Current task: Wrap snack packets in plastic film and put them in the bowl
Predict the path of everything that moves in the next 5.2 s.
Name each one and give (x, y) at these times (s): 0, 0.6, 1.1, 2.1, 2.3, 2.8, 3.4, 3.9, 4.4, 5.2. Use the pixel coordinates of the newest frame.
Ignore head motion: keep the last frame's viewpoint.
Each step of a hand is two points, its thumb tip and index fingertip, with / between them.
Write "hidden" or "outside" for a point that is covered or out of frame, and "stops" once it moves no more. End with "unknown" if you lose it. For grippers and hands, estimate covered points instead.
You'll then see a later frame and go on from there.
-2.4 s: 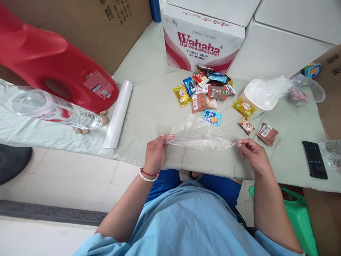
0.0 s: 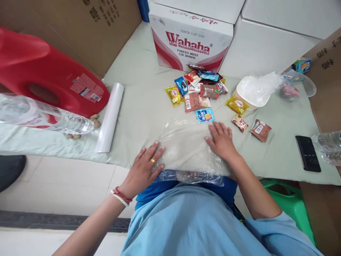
light brown snack packet: (205, 102) (205, 102) (205, 102) (188, 139) (186, 141) (186, 140) (188, 139) hidden hidden (186, 135)
light blue snack packet: (205, 115) (205, 115) (205, 115) (205, 115) (205, 115) (205, 115) (212, 113) (189, 140) (190, 140) (196, 134)
left hand: (163, 166)/(165, 148) (180, 145)/(183, 133) (175, 142)/(173, 127) (171, 140)/(170, 127) stops
right hand: (206, 138)/(208, 127) (203, 151)/(203, 136) (204, 111)/(205, 99) (199, 138)/(200, 132) (189, 147)/(182, 134) (187, 144)/(184, 133) (208, 109)/(211, 110) (187, 150)/(185, 140) (191, 146)/(182, 132) (191, 144)/(187, 125)

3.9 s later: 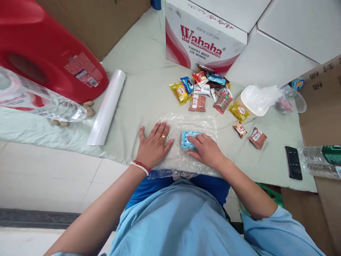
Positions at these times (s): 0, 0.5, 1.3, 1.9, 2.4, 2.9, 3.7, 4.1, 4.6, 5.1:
clear plastic film sheet: (186, 144) (186, 144) (186, 144) (186, 144) (186, 144) (185, 145) (185, 139) (186, 136) (185, 132) (185, 133)
light blue snack packet: (191, 140) (192, 141) (200, 136) (184, 140) (186, 141) (188, 139) (188, 139) (188, 139) (188, 139) (191, 140)
left hand: (172, 139)/(171, 124) (172, 140)/(171, 125) (172, 139)/(171, 125) (172, 139)/(171, 125) (171, 139)/(170, 125) (160, 159)/(169, 148) (161, 170)/(169, 156) (157, 141)/(159, 143) (125, 139)/(119, 131) (186, 139)/(191, 137)
right hand: (188, 151)/(187, 140) (192, 147)/(185, 131) (194, 145)/(192, 125) (182, 150)/(181, 133) (187, 148)/(182, 133) (203, 174)/(202, 158) (207, 131)/(205, 133) (211, 134)/(209, 131) (214, 124)/(214, 120) (188, 122)/(187, 121)

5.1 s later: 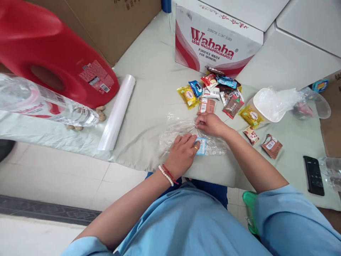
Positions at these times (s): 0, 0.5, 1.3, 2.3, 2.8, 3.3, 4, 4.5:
clear plastic film sheet: (192, 138) (183, 137) (193, 145) (197, 148) (194, 149) (195, 149) (205, 149) (199, 147)
light blue snack packet: (199, 146) (198, 147) (193, 146) (191, 147) (190, 148) (192, 148) (197, 146) (193, 145)
left hand: (194, 146)/(199, 143) (195, 146)/(195, 147) (182, 150)/(187, 151) (178, 136)/(174, 133) (163, 159)/(164, 161) (173, 146)/(171, 141) (195, 148)/(198, 146) (191, 145)/(180, 130)
right hand: (196, 127)/(195, 126) (198, 138)/(196, 141) (198, 152)/(193, 158) (191, 160)/(188, 163) (191, 160)/(188, 165) (194, 163)/(186, 162) (200, 166)/(192, 162) (212, 149)/(211, 148)

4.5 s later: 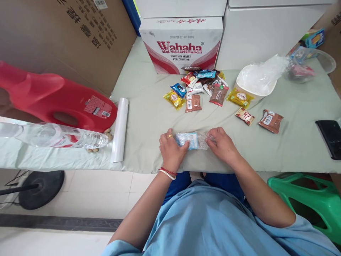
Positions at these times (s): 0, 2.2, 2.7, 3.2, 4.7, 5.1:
clear plastic film sheet: (192, 141) (302, 60) (304, 64) stops
clear plastic film sheet: hidden hidden hidden hidden (197, 143) (222, 120)
crumpled plastic film wad: hidden hidden hidden hidden (195, 146) (175, 147)
right hand: (206, 140)/(205, 139) (317, 53)/(315, 56) (286, 72)/(283, 71) (262, 83)/(260, 85) (201, 151)/(203, 139) (223, 126)/(219, 121)

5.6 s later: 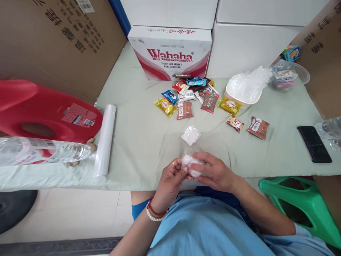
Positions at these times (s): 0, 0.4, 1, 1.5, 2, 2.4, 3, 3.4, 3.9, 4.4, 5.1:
clear plastic film sheet: (191, 135) (195, 133) (186, 151) (189, 160) (191, 156) (188, 160) (190, 159) (189, 162) (187, 169) (195, 173) (198, 173)
crumpled plastic film wad: (192, 166) (277, 75) hidden hidden hidden hidden hidden hidden hidden hidden hidden
left hand: (186, 165)/(185, 163) (196, 140)/(194, 133) (184, 151)/(181, 154) (176, 156)/(181, 158) (189, 160)/(188, 162) (182, 158)/(182, 161) (176, 158)/(174, 162) (183, 163)/(181, 160) (185, 165)/(184, 164) (184, 169)/(187, 170) (185, 167)/(182, 157)
right hand: (198, 177)/(190, 165) (276, 76)/(275, 74) (232, 111)/(229, 111) (195, 156)/(192, 157) (190, 161)/(191, 156) (196, 159)/(196, 159) (203, 158)/(204, 149) (197, 162)/(193, 161) (194, 166)/(194, 165) (206, 163)/(204, 157) (205, 161)/(204, 160)

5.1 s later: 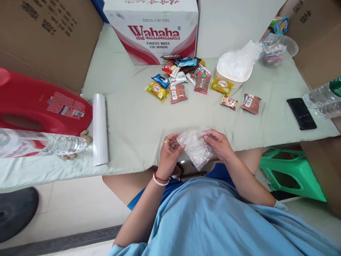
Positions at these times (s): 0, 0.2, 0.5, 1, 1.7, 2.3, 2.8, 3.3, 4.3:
clear plastic film sheet: (197, 147) (198, 149) (197, 145) (193, 145) (199, 144) (188, 139) (185, 141) (201, 135) (193, 134)
left hand: (184, 144)/(180, 137) (183, 140)/(181, 140) (178, 139)/(181, 139) (171, 141)/(172, 142) (188, 135)/(186, 132) (151, 132)/(150, 137) (160, 134)/(160, 137) (168, 136)/(162, 134) (170, 136)/(171, 127)
right hand: (203, 136)/(202, 138) (203, 138)/(203, 138) (210, 131)/(208, 135) (207, 132)/(209, 134) (208, 135)/(209, 136) (218, 126)/(220, 129) (201, 142)/(201, 137) (209, 112)/(210, 111) (179, 125)/(174, 119)

